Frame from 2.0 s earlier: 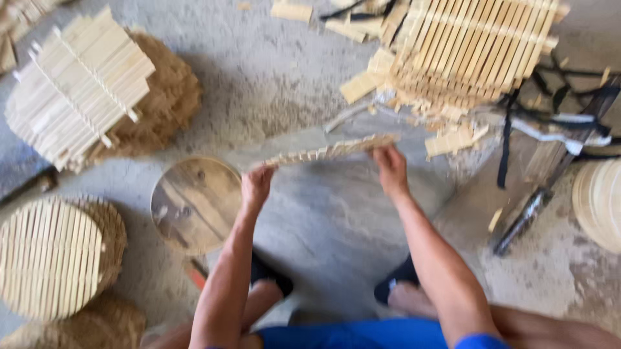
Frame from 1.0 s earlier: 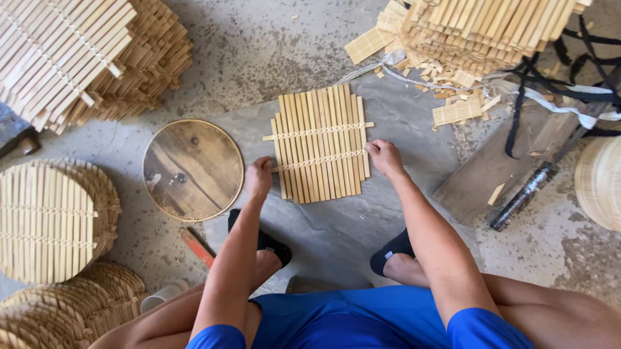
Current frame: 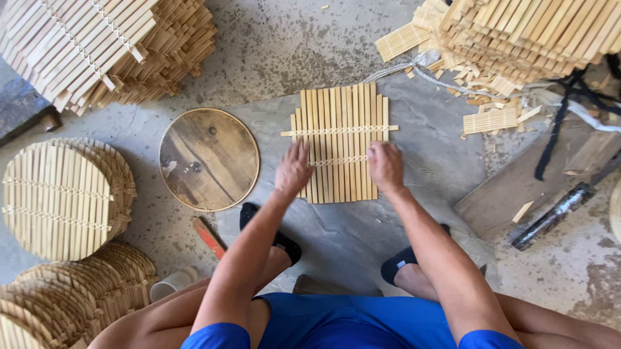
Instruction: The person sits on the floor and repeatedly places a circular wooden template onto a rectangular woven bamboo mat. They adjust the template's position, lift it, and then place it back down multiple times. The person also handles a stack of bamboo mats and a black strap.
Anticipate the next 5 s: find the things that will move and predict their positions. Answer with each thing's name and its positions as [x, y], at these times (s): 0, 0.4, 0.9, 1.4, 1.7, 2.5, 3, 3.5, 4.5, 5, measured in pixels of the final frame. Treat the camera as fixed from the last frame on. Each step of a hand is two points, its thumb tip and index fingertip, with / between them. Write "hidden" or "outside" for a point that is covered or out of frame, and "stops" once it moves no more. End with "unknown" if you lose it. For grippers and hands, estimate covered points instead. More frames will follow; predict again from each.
woven bamboo slat mat: [340, 143] [340, 135] [344, 131] [342, 135] [341, 132] [344, 132] [344, 132] [340, 140] [326, 138] [326, 138]
round wooden template: [209, 159] [209, 159] [209, 159] [209, 159] [209, 159] [211, 143] [205, 144] [293, 127] [319, 142] [323, 141]
left hand: [318, 169]/[308, 139] [291, 162]/[290, 125] [292, 164]/[288, 145] [320, 191]/[334, 174] [324, 192]/[340, 175] [207, 192]/[211, 193] [207, 184]/[211, 183] [268, 174]/[267, 174] [263, 169]/[262, 177] [268, 145]/[268, 145]
right hand: [369, 150]/[372, 144] [345, 160]/[347, 156] [405, 126]/[407, 119] [400, 126]/[400, 122] [402, 127]/[401, 123] [433, 119]/[428, 121] [424, 121]/[419, 122] [376, 136]/[372, 139] [378, 143]/[379, 144] [387, 140]/[385, 144]

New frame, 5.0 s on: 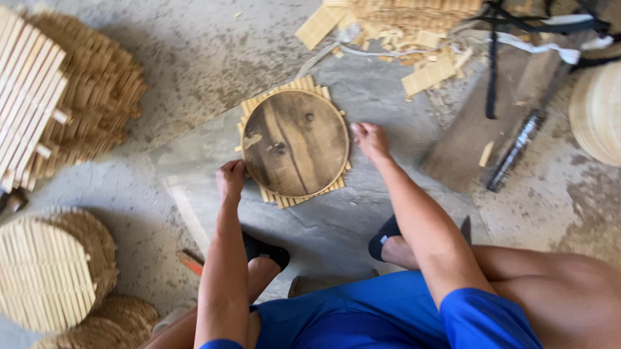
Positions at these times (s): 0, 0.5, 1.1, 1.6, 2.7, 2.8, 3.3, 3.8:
round wooden template: [295, 143] [307, 138] [308, 137] [306, 137] [304, 138] [302, 141] [294, 143] [295, 142]
left hand: [242, 163]/[243, 162] [250, 157]/[249, 155] [252, 154]/[251, 153] [250, 152]/[249, 151] [247, 155]/[245, 152] [247, 155]/[245, 152] [241, 163]/[240, 161] [244, 162]/[244, 161]

